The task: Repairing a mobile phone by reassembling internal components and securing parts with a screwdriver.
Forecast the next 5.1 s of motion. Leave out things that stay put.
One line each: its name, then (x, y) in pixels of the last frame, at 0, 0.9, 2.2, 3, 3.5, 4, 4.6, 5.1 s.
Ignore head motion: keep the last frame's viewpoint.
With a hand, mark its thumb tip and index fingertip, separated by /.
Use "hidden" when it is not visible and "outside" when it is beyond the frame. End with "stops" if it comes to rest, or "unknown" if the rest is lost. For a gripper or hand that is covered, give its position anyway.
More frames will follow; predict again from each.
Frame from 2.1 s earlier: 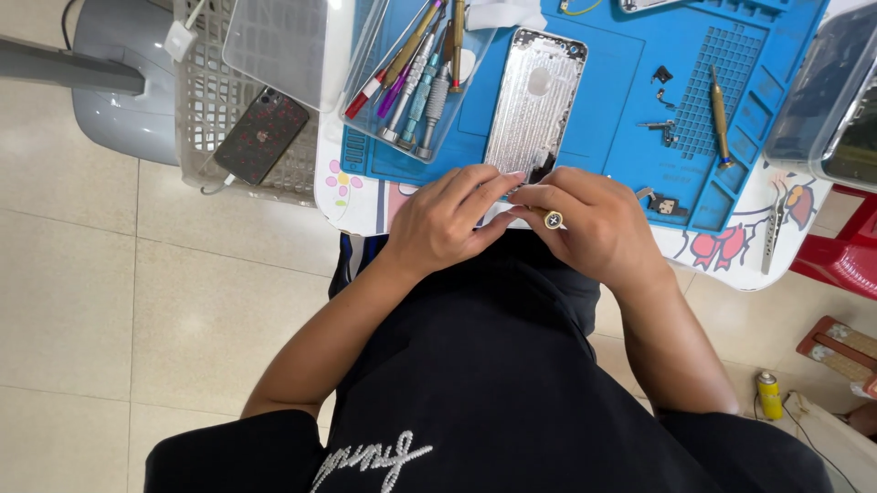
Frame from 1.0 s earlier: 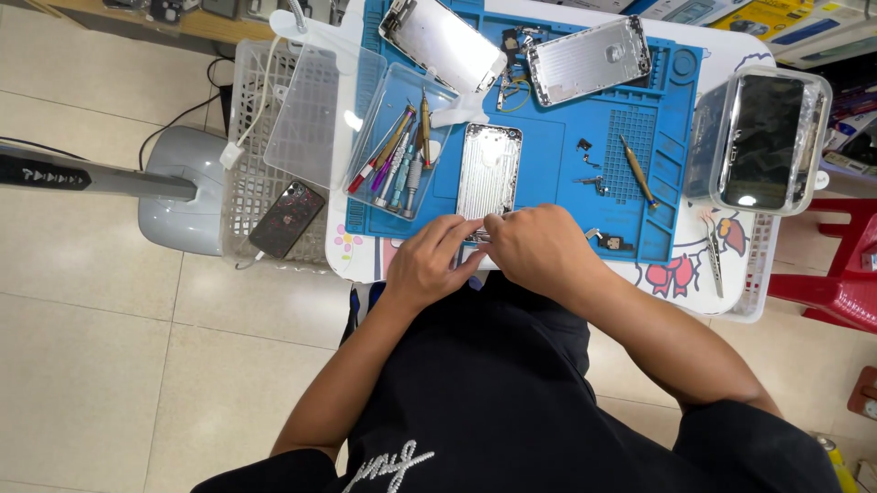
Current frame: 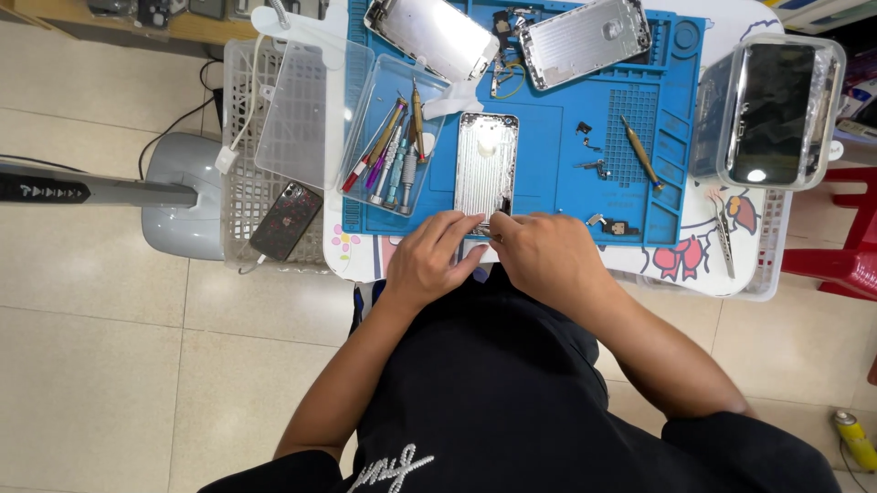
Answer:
gold precision screwdriver: hidden (621, 293) (658, 218) (654, 209) (640, 200) (638, 199) (640, 197) (633, 198)
black phone speaker module: (617, 227) (617, 227) (618, 204) (622, 207) (617, 209) stops
left hand: (483, 245)/(475, 217) (534, 242)/(540, 220) (591, 225)/(606, 195) (588, 230)/(607, 206) (586, 235)/(605, 213) stops
right hand: (495, 243)/(506, 237) (615, 301)/(611, 285) (633, 224)/(642, 220) (631, 221)/(641, 216) (629, 220)/(635, 208) (626, 221)/(633, 207) (630, 219)/(634, 206) (634, 224)/(631, 206)

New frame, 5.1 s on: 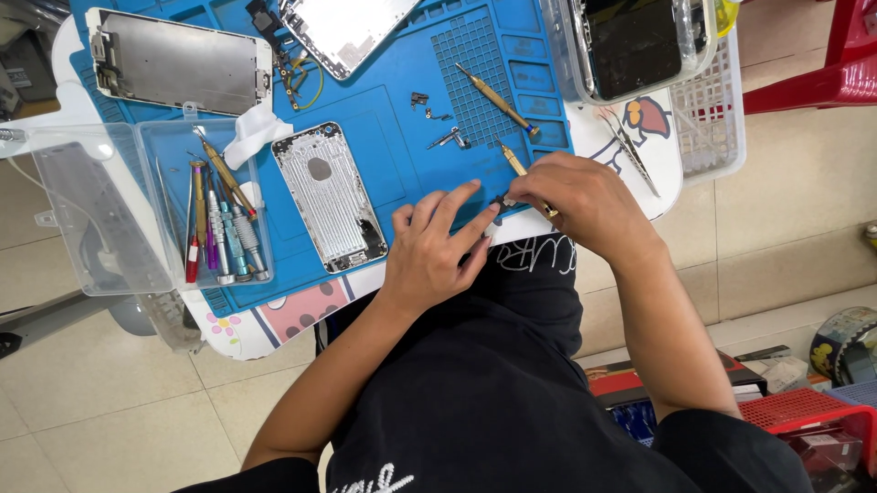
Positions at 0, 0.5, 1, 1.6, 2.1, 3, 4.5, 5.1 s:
gold precision screwdriver: (522, 173) (518, 164) (483, 134) (503, 145) (552, 167) (573, 206) (415, 252) (402, 217)
black phone speaker module: (507, 200) (507, 201) (499, 203) (499, 203) (511, 198) (520, 249) (388, 285) (370, 245)
left hand: (488, 240)/(494, 209) (487, 241)/(494, 209) (491, 255)/(495, 233) (488, 256)/(493, 237) (490, 255)/(495, 238) (489, 272)/(491, 257) (383, 296)/(390, 299) (362, 268)/(356, 228)
right hand: (538, 200)/(518, 188) (525, 199)/(512, 186) (485, 174)/(475, 161) (509, 173)/(490, 162) (535, 199)/(535, 179) (549, 246)/(558, 225) (394, 313)/(400, 280) (389, 267)/(388, 242)

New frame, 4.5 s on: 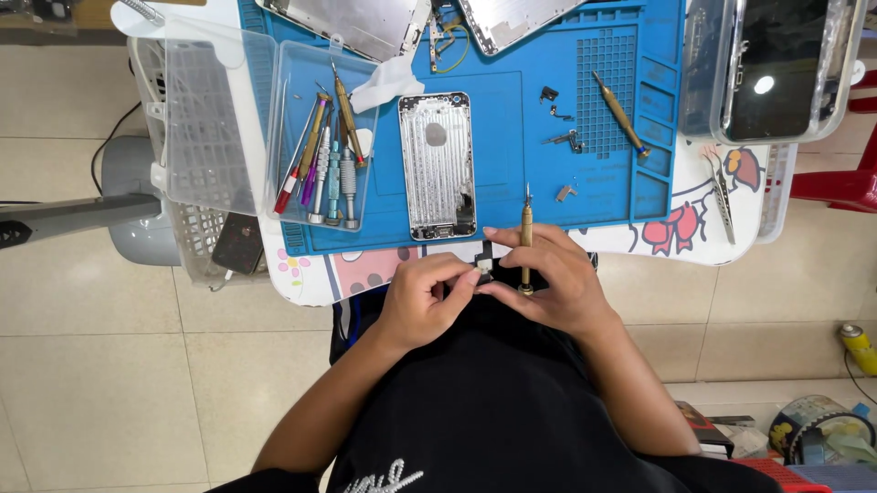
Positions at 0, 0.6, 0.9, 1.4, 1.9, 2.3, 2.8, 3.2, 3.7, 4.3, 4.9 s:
gold precision screwdriver: (526, 237) (511, 203) (503, 198) (501, 198) (508, 196) (512, 231) (507, 238) (513, 225) (507, 221) stops
black phone speaker module: (485, 263) (474, 221) stops
left hand: (475, 273)/(475, 277) (456, 242)/(470, 202) (455, 240)/(465, 204) (467, 255)/(465, 222) (465, 253)/(466, 221) (464, 250)/(467, 219) stops
right hand: (482, 291)/(510, 259) (478, 248)/(494, 223) (476, 245)/(487, 215) (477, 245)/(485, 216) (474, 245)/(490, 215) (489, 253)/(500, 252) (483, 252)/(496, 254) (490, 244)/(497, 239) (485, 247)/(489, 231) stops

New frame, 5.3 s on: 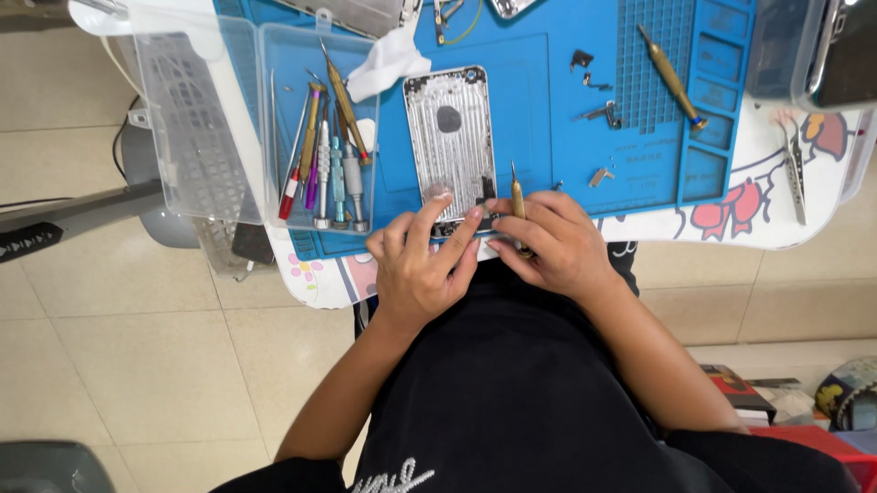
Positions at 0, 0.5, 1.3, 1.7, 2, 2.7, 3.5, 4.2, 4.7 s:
gold precision screwdriver: (518, 207) (665, 171) (649, 161) (661, 200) (639, 202) (557, 292) (544, 377) (577, 358) (565, 248)
small silver metal bracket: (600, 177) (603, 180) (607, 184) (601, 216) (583, 223) (535, 356) (508, 442) (489, 430) (444, 307)
left hand: (473, 237)/(477, 205) (475, 239)/(477, 208) (476, 237)/(477, 207) (480, 244)/(475, 212) (483, 247)/(476, 215) (534, 392)/(545, 366) (521, 475)/(501, 451) (499, 438)/(482, 427) (458, 324)/(438, 302)
right hand: (494, 237)/(499, 219) (593, 200)/(630, 194) (598, 183)/(626, 187) (594, 217)/(627, 221) (578, 224)/(607, 224) (534, 359)/(567, 325) (514, 437)/(549, 414) (539, 399)/(569, 380) (550, 274)/(539, 261)

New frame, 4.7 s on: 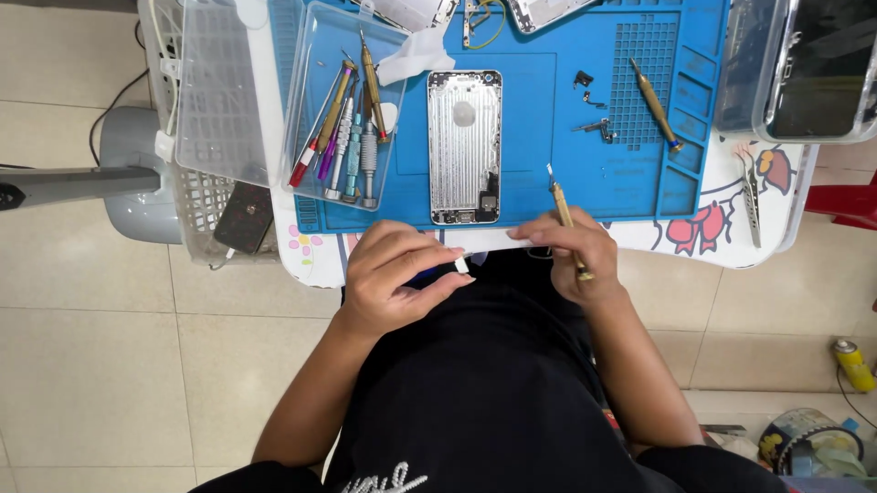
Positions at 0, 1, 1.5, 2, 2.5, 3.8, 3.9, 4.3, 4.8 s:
gold precision screwdriver: (567, 223) (530, 194) (526, 193) stops
small silver metal bracket: (462, 264) (464, 241) (461, 194) (477, 178) (480, 177) (477, 182) (477, 183) (477, 185) (477, 191)
left hand: (472, 283)/(458, 257) (471, 257)/(460, 230) (464, 208)/(457, 180) (476, 191)/(478, 164) (473, 194)/(483, 167) (464, 191)/(483, 167) (465, 191)/(482, 167) (467, 191)/(480, 167) (469, 194)/(480, 177)
right hand: (554, 244)/(544, 236) (494, 224)/(509, 216) (492, 227)/(508, 216) (492, 232)/(507, 216) (491, 225)/(506, 212) stops

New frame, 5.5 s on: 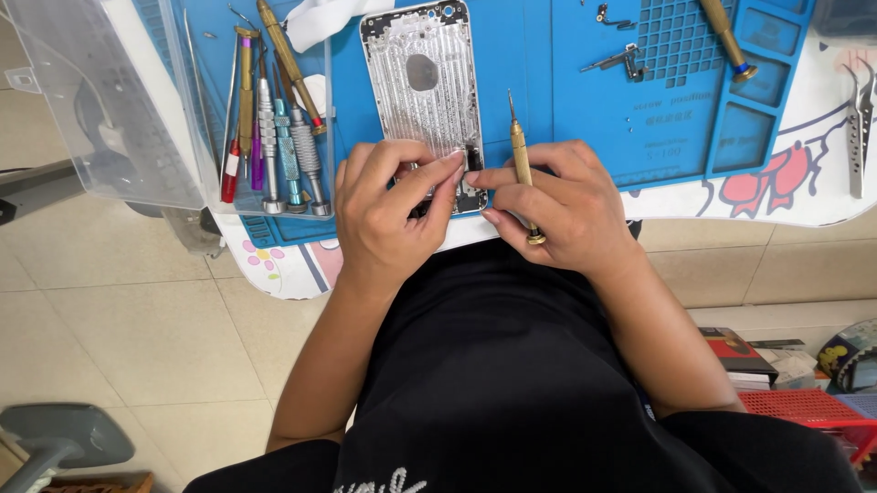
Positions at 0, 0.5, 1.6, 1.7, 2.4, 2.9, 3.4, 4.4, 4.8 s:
gold precision screwdriver: (522, 168) (535, 165) (509, 201) (510, 201) (577, 175) (700, 181) (739, 172) (726, 160) (702, 155)
right hand: (488, 209)/(500, 201) (504, 200)/(513, 203) (484, 248)/(501, 225) (484, 249)/(501, 225) (558, 240)/(538, 201) (761, 251)/(709, 135) (739, 167)/(703, 144) (718, 149)/(696, 140) (675, 140)/(667, 142)

